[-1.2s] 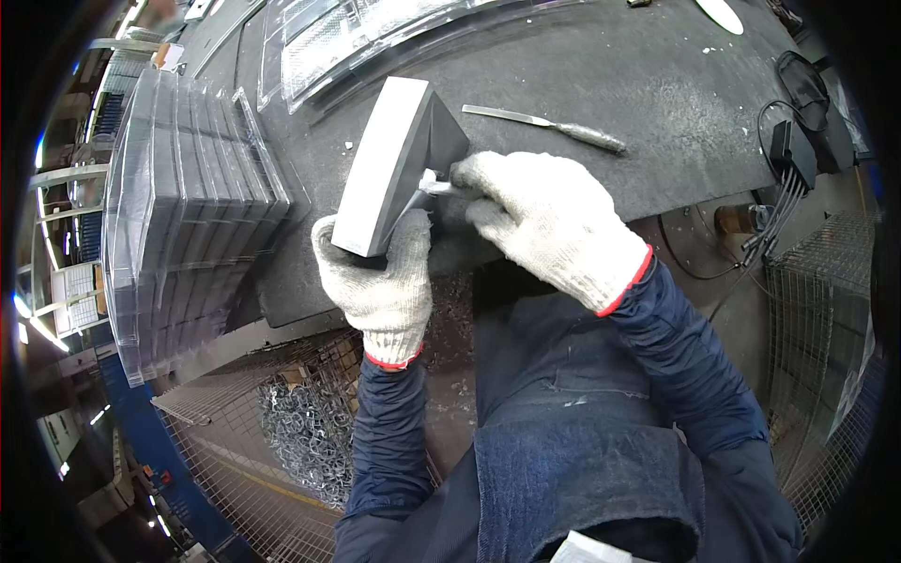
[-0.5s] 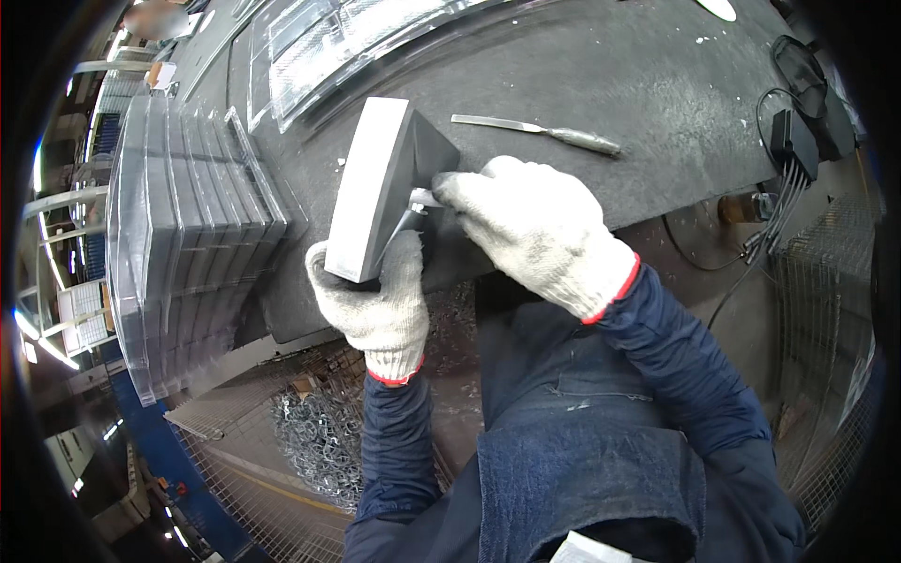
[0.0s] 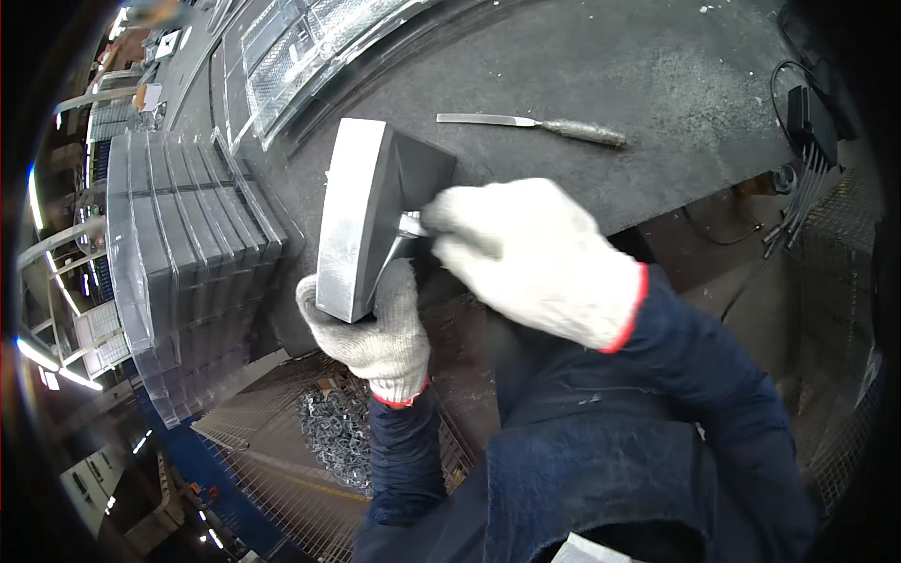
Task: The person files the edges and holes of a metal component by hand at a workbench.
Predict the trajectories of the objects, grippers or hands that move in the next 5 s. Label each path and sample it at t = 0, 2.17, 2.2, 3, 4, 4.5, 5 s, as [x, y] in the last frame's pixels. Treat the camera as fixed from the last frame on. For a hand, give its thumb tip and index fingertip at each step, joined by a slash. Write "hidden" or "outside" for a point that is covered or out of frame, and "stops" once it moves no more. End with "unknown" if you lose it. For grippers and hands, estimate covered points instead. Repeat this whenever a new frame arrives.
square gray metal housing with center hole: [380, 215] [381, 212] [377, 224] [347, 198] [406, 178] [410, 179] [415, 174]
flat white sanding stick: [414, 224] [411, 202] [406, 209] [426, 198] [448, 231] [461, 241] [458, 237]
left hand: [402, 260]/[316, 257] [374, 127]/[382, 103] [360, 139]/[368, 103] [367, 236]/[294, 213] [421, 216]/[369, 139] [421, 207]/[360, 141] [427, 210]/[374, 142]
right hand: [453, 245]/[448, 219] [471, 214]/[441, 198] [468, 221]/[437, 203] [465, 199]/[452, 166] [464, 245]/[462, 221] [477, 251]/[480, 237] [463, 250]/[467, 232]

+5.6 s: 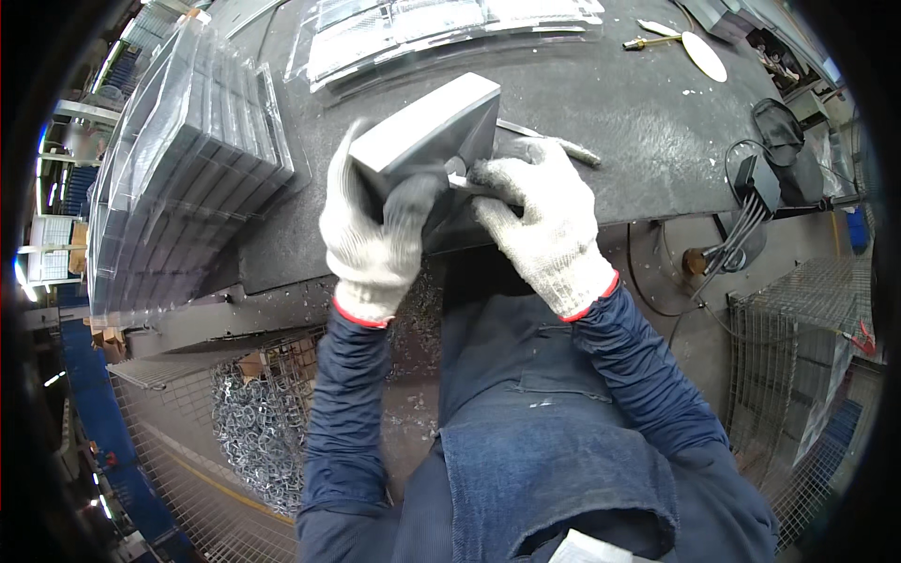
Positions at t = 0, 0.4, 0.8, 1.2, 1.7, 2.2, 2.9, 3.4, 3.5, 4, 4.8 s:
square gray metal housing with center hole: [434, 148] [445, 149] [444, 152] [451, 155] [455, 155] [436, 155] [387, 150] [395, 170] [395, 167] [396, 159] [445, 155]
flat white sanding stick: [465, 183] [460, 165] [458, 184] [464, 169] [477, 170] [448, 161] [414, 152] [437, 236] [439, 197] [424, 174] [469, 36]
left hand: [424, 179]/[358, 121] [469, 109]/[446, 73] [474, 115]/[449, 77] [480, 111]/[456, 65] [485, 104]/[466, 66] [458, 106]/[434, 60] [345, 120]/[342, 118] [338, 165]/[310, 166] [341, 161]/[310, 163] [342, 150]/[318, 148] [392, 161]/[348, 135]
right hand: [481, 200]/[476, 169] [474, 184]/[468, 155] [479, 206]/[475, 183] [475, 200]/[468, 172] [498, 184]/[491, 167] [459, 165]/[463, 149] [437, 183]/[429, 155] [459, 242]/[448, 219] [463, 221]/[452, 195] [457, 213]/[450, 195] [485, 55]/[478, 25]

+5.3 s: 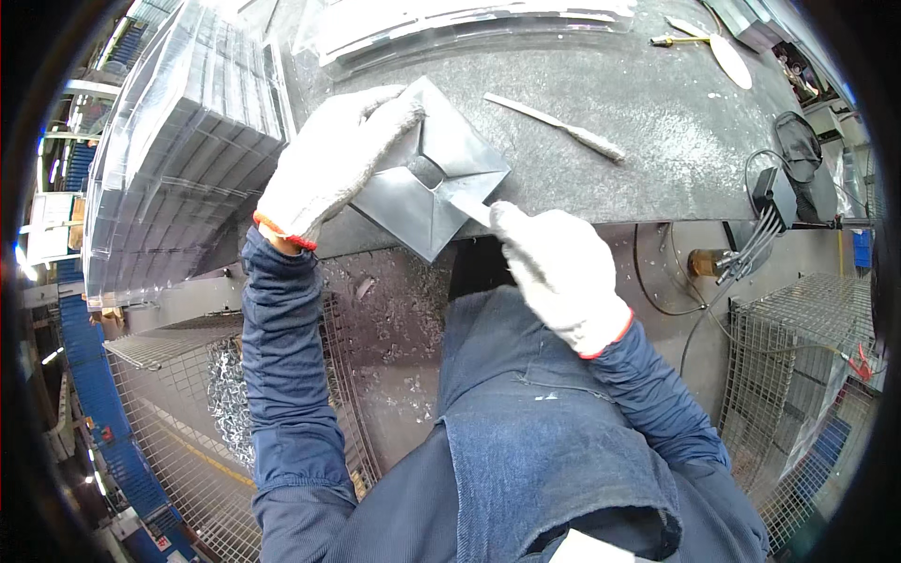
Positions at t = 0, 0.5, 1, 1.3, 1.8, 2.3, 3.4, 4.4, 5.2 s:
square gray metal housing with center hole: [427, 169] [429, 176] [428, 164] [429, 160] [436, 143] [446, 130] [446, 140] [430, 153] [419, 168]
flat white sanding stick: [479, 213] [452, 198] [442, 178] [437, 166] [468, 182] [472, 211] [484, 214] [433, 180] [434, 174]
left hand: [416, 116]/[408, 101] [404, 126]/[404, 117] [407, 114]/[405, 105] [416, 106]/[413, 96] [458, 99]/[429, 57] [467, 142]/[440, 81] [406, 154]/[360, 92] [439, 102]/[417, 77] [423, 109]/[399, 68]
right hand: [510, 242]/[493, 196] [480, 242]/[457, 205] [473, 206]/[441, 170] [485, 202]/[454, 172] [512, 223]/[486, 180] [499, 228]/[506, 218] [521, 222]/[507, 206] [469, 217]/[450, 188] [471, 205]/[474, 193]

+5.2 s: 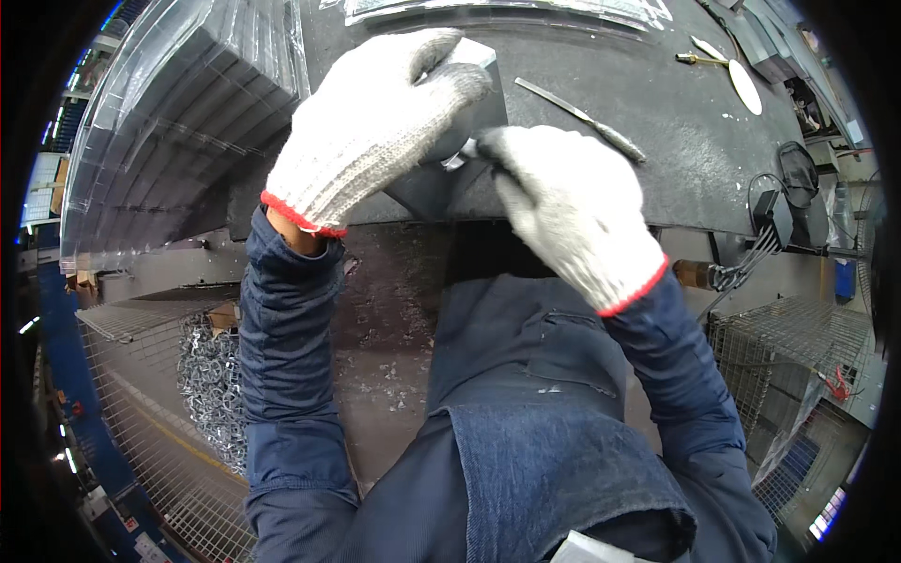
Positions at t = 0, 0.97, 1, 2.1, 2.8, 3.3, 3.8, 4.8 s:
square gray metal housing with center hole: [450, 141] [430, 132] [427, 127] [175, 16] [161, 27] stops
flat white sanding stick: [470, 148] [504, 123] [498, 116] [546, 164] [594, 130] [635, 56] [709, 40] [674, 99]
clear plastic six-pocket tray: [504, 8] [504, 8] [504, 8] [504, 8] [504, 8] [504, 8] [504, 8] outside
left hand: [470, 79]/[443, 36] [429, 66]/[431, 42] [430, 67]/[433, 42] [174, 24]/[183, 4] [552, 103]/[547, 72] [614, 38]/[610, 30] [686, 28]/[672, 21] [516, 20]/outside
right hand: [505, 185]/[510, 173] [532, 139]/[508, 111] [531, 141]/[508, 111] [570, 190]/[569, 164] [605, 157]/[606, 101] [652, 83]/[652, 62] [734, 47]/[709, 32] [659, 108]/[649, 99]

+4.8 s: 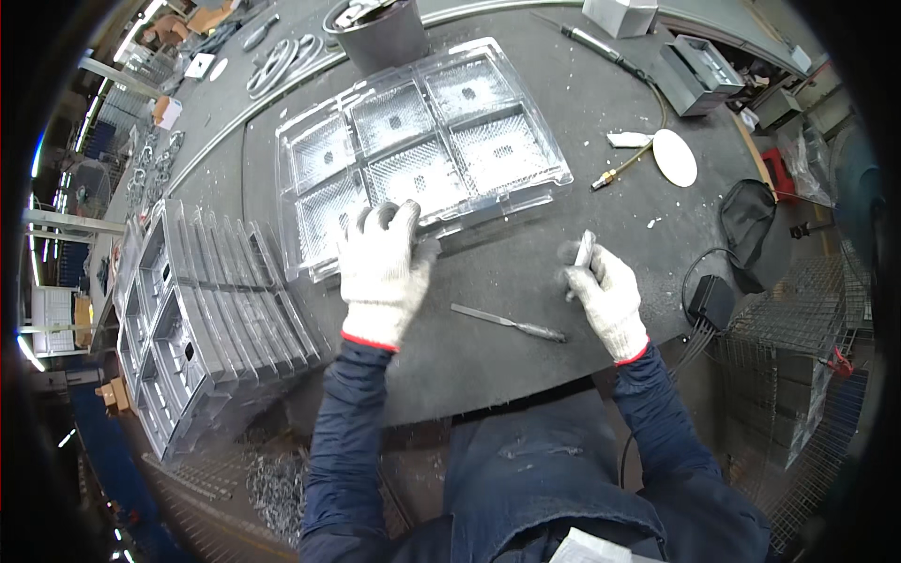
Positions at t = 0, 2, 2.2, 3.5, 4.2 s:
square gray metal housing with center hole: [417, 180] [417, 180] [417, 180] [414, 169] [432, 282]
flat white sanding stick: [584, 251] [573, 243] [567, 246] [552, 268] hidden
clear plastic six-pocket tray: [415, 152] [153, 321] [146, 333] [153, 339] [153, 339]
left hand: [430, 245]/[416, 215] [154, 413]/[148, 392] [162, 395]/[154, 375] [389, 185]/[364, 187] [375, 296]/[360, 296]
right hand: [569, 273]/[563, 257] [572, 258]/[579, 226] [566, 260]/[572, 229] [557, 282]/[559, 258] [492, 330]/[495, 267]

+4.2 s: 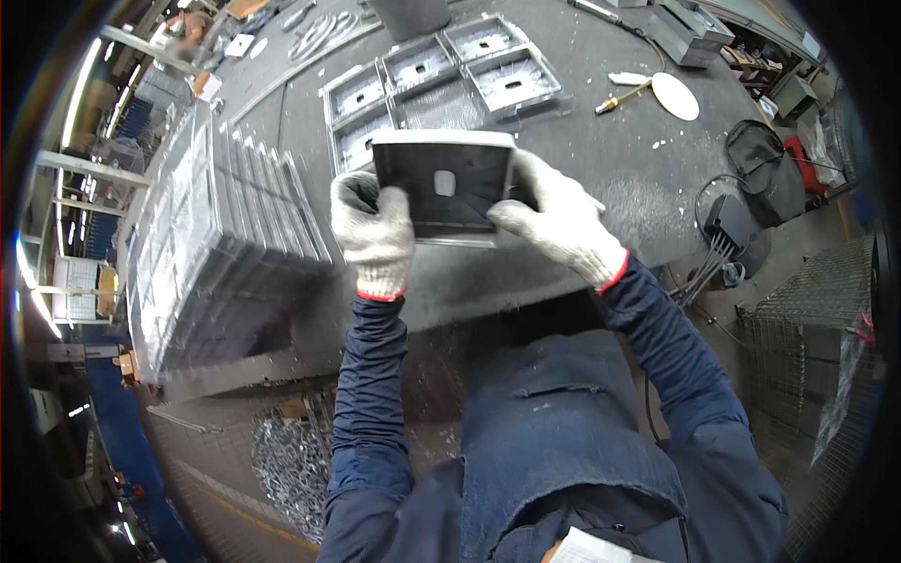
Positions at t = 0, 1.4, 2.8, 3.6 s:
square gray metal housing with center hole: [443, 183] [427, 261] [436, 254] [436, 255]
metal hand file: hidden [535, 265] [473, 284] [462, 275]
left hand: [388, 183]/[374, 182] [419, 253]/[400, 221] [445, 259]/[414, 223] [444, 253]/[418, 221]
right hand: [498, 215]/[501, 160] [555, 274]/[543, 247] [506, 305]/[487, 286] [496, 299]/[482, 275]

